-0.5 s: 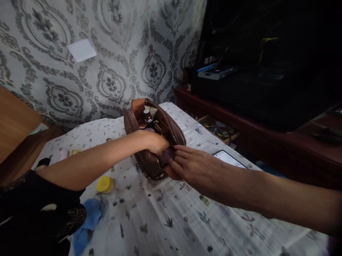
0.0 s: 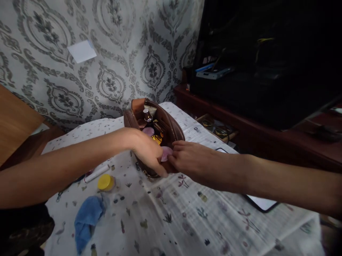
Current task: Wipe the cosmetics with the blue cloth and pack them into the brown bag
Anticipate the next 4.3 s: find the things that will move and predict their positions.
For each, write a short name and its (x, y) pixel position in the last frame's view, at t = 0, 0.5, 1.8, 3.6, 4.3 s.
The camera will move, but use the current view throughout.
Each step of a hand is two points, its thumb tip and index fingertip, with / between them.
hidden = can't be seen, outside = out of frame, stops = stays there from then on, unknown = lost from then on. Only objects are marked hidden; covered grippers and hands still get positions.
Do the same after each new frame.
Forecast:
left hand: (163, 172)/(152, 167) (160, 177)/(147, 167) (160, 175)/(151, 163) (213, 242)/outside (159, 169)/(167, 160)

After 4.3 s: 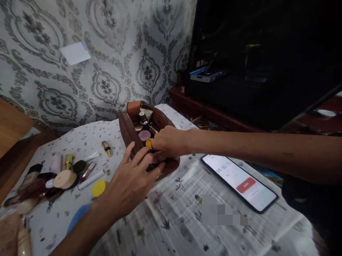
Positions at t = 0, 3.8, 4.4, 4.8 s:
left hand: (155, 173)/(163, 164) (133, 166)/(138, 144) (91, 184)/(89, 167) (69, 184)/(73, 176)

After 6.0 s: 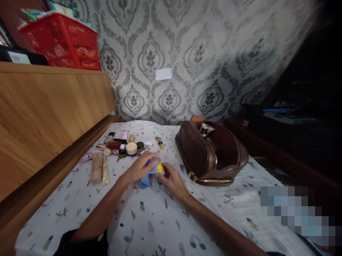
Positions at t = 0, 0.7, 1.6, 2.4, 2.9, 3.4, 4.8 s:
blue cloth: (148, 173) (161, 171) (158, 171) (160, 171) (160, 174) (161, 176) (148, 167)
small jar with yellow lid: (160, 169) (166, 179) (170, 171) (171, 170) (171, 174) (169, 175) (171, 180)
left hand: (157, 163)/(160, 162) (166, 169)/(164, 175) (166, 168)/(167, 159) (169, 174)/(170, 164) (171, 177)/(170, 166) (170, 177)/(168, 171) (153, 165)/(150, 157)
right hand: (158, 174)/(157, 168) (162, 186)/(162, 176) (170, 172)/(170, 168) (173, 171)/(170, 169) (179, 169)/(170, 179) (178, 174)/(165, 174) (172, 191)/(164, 171)

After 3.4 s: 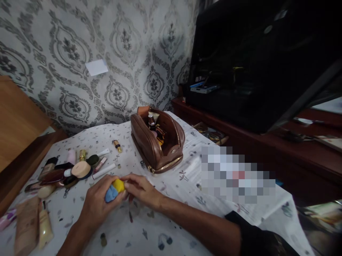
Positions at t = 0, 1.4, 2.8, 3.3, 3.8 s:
blue cloth: (111, 193) (97, 188) (85, 199) stops
small jar with yellow lid: (120, 186) (119, 194) hidden (155, 141) hidden
left hand: (122, 188)/(120, 180) (104, 182)/(102, 171) (166, 165)/(175, 156) (165, 164)/(174, 155) (163, 164)/(173, 156)
right hand: (124, 184)/(118, 186) (117, 212)/(112, 185) unknown

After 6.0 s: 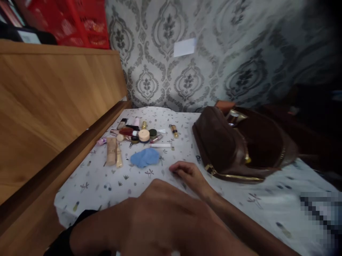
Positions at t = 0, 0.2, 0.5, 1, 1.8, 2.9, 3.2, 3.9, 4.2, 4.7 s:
blue cloth: (145, 157) (145, 157) (145, 157) (145, 157) (145, 157) (145, 157) (167, 155) (151, 155) (169, 161) (154, 155)
reddish-brown bottle with white cap: (127, 132) (127, 132) (127, 132) (127, 132) (129, 130) (164, 163) (168, 165) (164, 161) (169, 169) (166, 161)

